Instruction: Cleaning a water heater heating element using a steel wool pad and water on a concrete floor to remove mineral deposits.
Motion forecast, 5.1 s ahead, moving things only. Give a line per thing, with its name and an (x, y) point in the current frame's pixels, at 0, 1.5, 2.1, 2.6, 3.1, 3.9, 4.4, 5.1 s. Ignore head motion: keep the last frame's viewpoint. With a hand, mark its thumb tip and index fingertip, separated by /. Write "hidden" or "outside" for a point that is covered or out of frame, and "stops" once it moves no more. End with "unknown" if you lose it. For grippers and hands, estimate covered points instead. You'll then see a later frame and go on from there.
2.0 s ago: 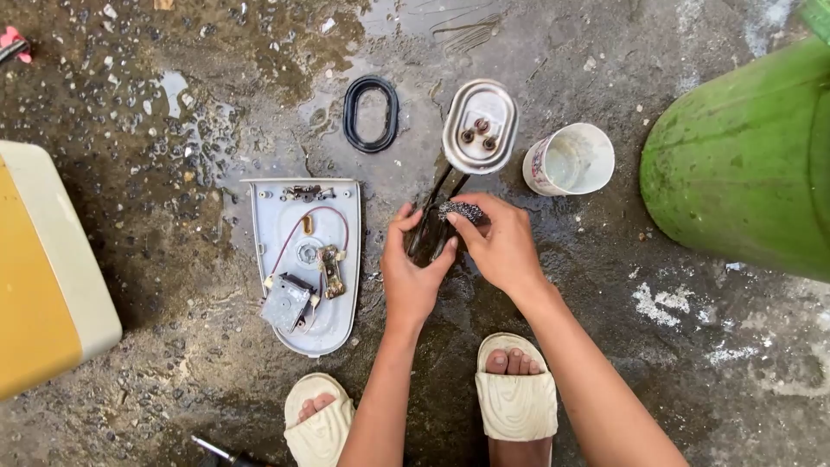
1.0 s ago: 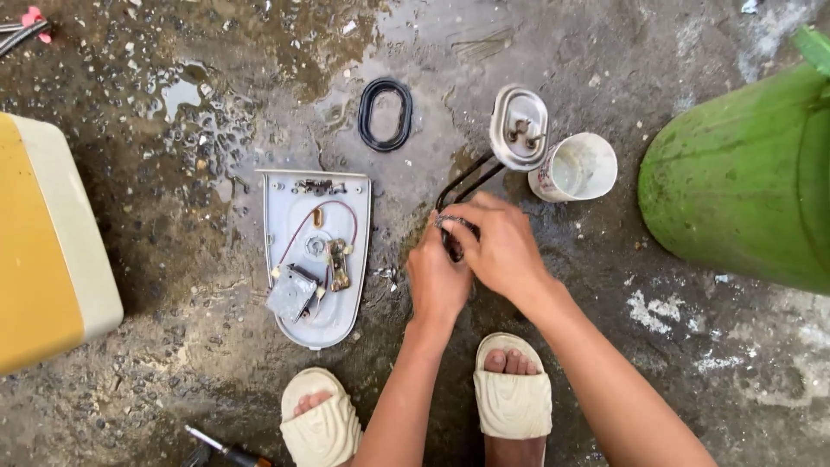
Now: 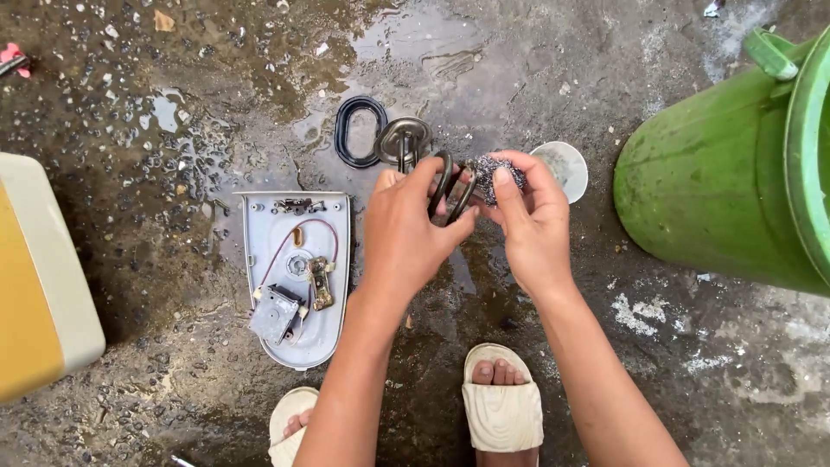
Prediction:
metal heating element with oval flange: (421, 171) (407, 175) (409, 162) (418, 169) (414, 161) (393, 151) (398, 147) (397, 154)
steel wool pad: (494, 179) (480, 179) (471, 175) (465, 172) (466, 177) (506, 193) (476, 192) (472, 214)
left hand: (471, 215)/(450, 180) (464, 201)/(451, 185) (464, 186)/(440, 177) (457, 209)/(439, 195) (449, 190)/(428, 185) (430, 226)/(440, 211) (438, 196)/(445, 184) (429, 220)/(430, 184)
right hand: (507, 176)/(494, 156) (479, 172)/(475, 167) (466, 167)/(460, 160) (459, 149)/(445, 155) (460, 170)/(458, 164) (499, 173)/(494, 183) (468, 200)/(473, 178) (454, 209)/(455, 204)

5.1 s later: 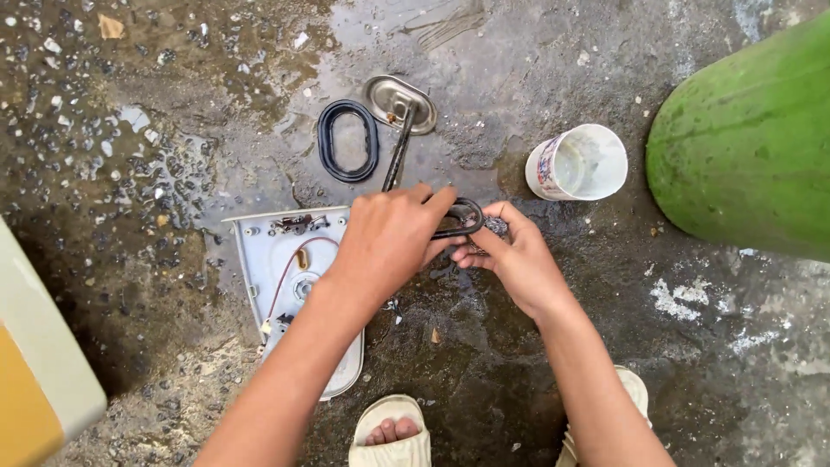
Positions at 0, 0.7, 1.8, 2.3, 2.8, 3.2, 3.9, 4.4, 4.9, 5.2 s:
metal heating element with oval flange: (398, 169) (408, 164) (398, 175) (401, 173) (459, 206) (470, 213) (378, 294) (403, 290) (439, 293) (471, 292)
steel wool pad: (492, 228) (477, 252) (480, 264) (481, 252) (543, 213) (551, 171) (514, 208) (495, 228) (510, 227) (499, 222)
left hand: (444, 241)/(442, 202) (458, 222)/(445, 229) (453, 210)/(432, 221) (459, 215)/(427, 216) (471, 247)/(454, 173) (499, 270)/(456, 240) (327, 186)/(347, 224) (355, 199)/(379, 223) (390, 220)/(402, 224) (461, 215)/(423, 207)
right hand: (471, 225)/(469, 217) (454, 251)/(464, 244) (475, 251)/(462, 236) (466, 239)/(459, 230) (541, 182)/(518, 182) (584, 135)/(522, 118) (634, 236)/(600, 238) (492, 242)/(490, 208) (519, 215)/(503, 200) (492, 227)/(499, 201)

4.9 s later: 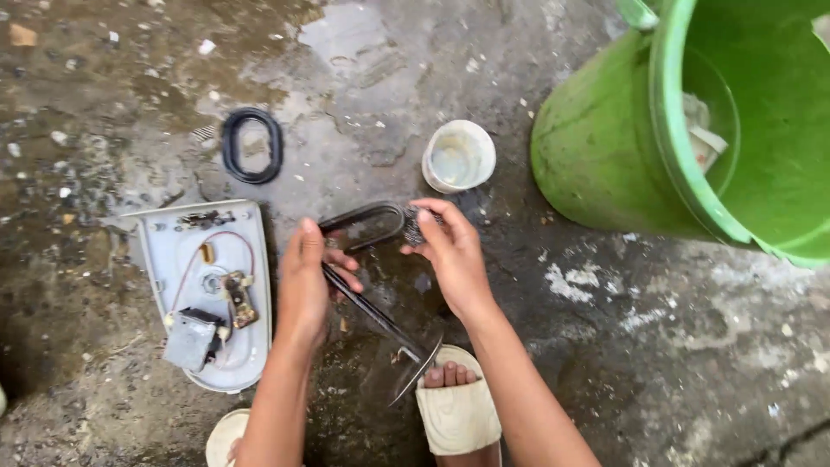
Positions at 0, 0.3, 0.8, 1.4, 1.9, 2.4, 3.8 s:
metal heating element with oval flange: (357, 292) (371, 287) (371, 280) (370, 275) (359, 284) (356, 281) (357, 288)
steel wool pad: (418, 226) (413, 223) hidden hidden (411, 221) hidden (396, 217)
left hand: (299, 223)/(323, 228) (352, 214)/(326, 209) (362, 196)/(343, 202) (364, 196)/(346, 202) (372, 213)/(363, 213) (364, 207)/(359, 209) (349, 204)/(347, 205)
right hand: (423, 214)/(411, 201) (405, 227)/(412, 202) (372, 211)/(370, 208) (385, 218)/(383, 218) (410, 236)/(413, 207) (376, 224)/(372, 209) (392, 219)/(391, 205)

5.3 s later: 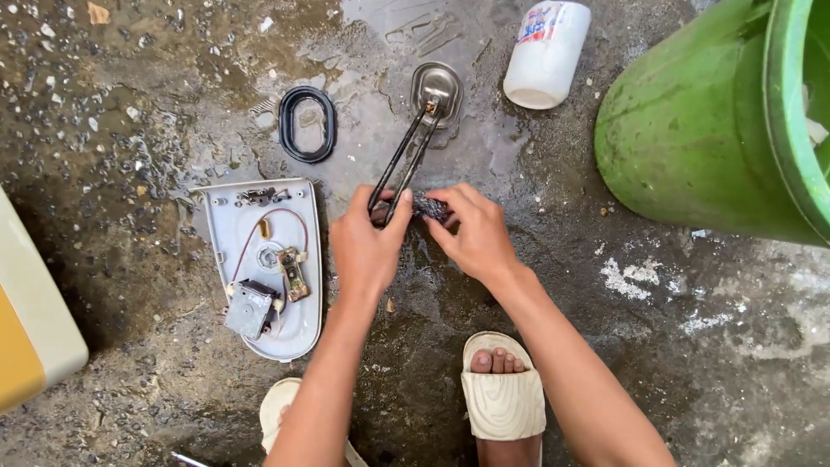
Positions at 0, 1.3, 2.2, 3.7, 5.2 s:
metal heating element with oval flange: (407, 156) (412, 111) (414, 120) (404, 122) (407, 122)
steel wool pad: (431, 208) hidden hidden (433, 188) (430, 184)
left hand: (409, 194)/(394, 201) (411, 157)/(404, 164) (407, 160)/(406, 174) (411, 161)/(404, 175) (414, 162)/(401, 173)
right hand: (433, 223)/(428, 195) (427, 189)/(422, 193) (421, 183)/(420, 193) (429, 188)/(430, 178) (419, 179)/(436, 179)

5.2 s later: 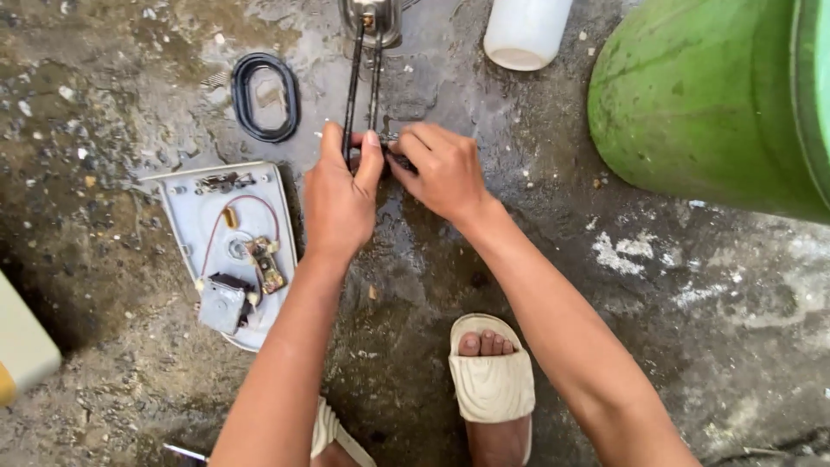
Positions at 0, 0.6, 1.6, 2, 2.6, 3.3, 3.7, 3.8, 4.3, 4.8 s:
steel wool pad: (399, 157) (398, 149) (400, 151) (400, 149) (393, 151) (387, 153) outside hidden hidden hidden
large green plastic bucket: (716, 104) (716, 104) (716, 104) (716, 104) (716, 104) (716, 104) outside outside outside outside
left hand: (373, 136)/(363, 149) (372, 138)/(369, 152) (368, 134)/(364, 147) (368, 133)/(365, 146) (366, 138)/(364, 149) (371, 139)/(366, 150) (371, 143)/(362, 151) (372, 142)/(363, 150) (367, 144)/(359, 149) (354, 142)/(360, 154)
right hand: (387, 152)/(405, 151) (398, 167)/(404, 150) (391, 152)/(401, 157) (391, 164)/(400, 154) (387, 163)/(394, 164) (391, 170)/(404, 149) outside unknown

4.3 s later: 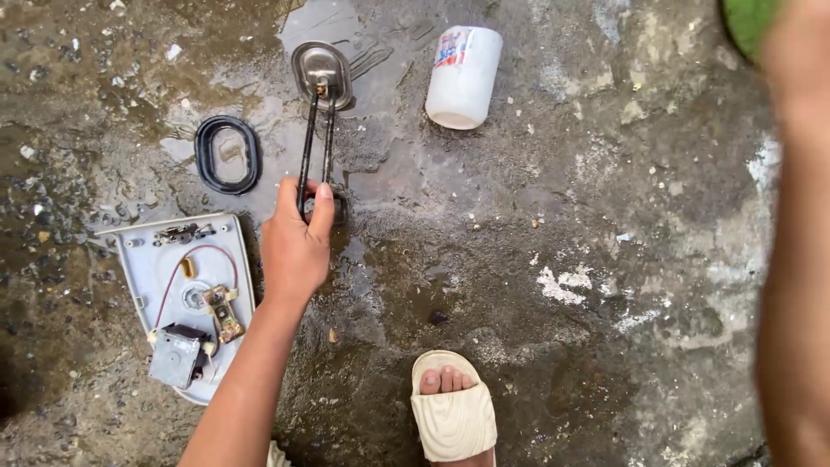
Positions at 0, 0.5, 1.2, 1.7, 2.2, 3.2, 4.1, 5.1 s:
metal heating element with oval flange: (318, 143) (314, 142) (315, 147) (315, 142) (311, 142) (320, 144) (320, 151) (316, 163)
steel wool pad: hidden hidden (372, 201) (366, 198) (366, 195) (365, 188) (693, 20) (364, 185)
white plastic cup with printed label: (463, 78) (463, 78) (463, 78) (463, 78) (463, 78) (463, 78) outside hidden
large green plastic bucket: (750, 23) (728, 36) stops
left hand: (324, 191)/(317, 195) (311, 189)/(318, 200) (318, 185)/(332, 192) (317, 191)/(331, 190) (313, 191)/(325, 189) (315, 204)/(324, 192) (322, 212)/(324, 192) (356, 223)/(343, 196)
right hand: outside/(735, 27) (457, 89)/(510, 66) (356, 197)/(360, 192) (355, 203)/(358, 191) (367, 205)/(367, 192) (356, 179)/(347, 167) outside (360, 187)/(356, 156)

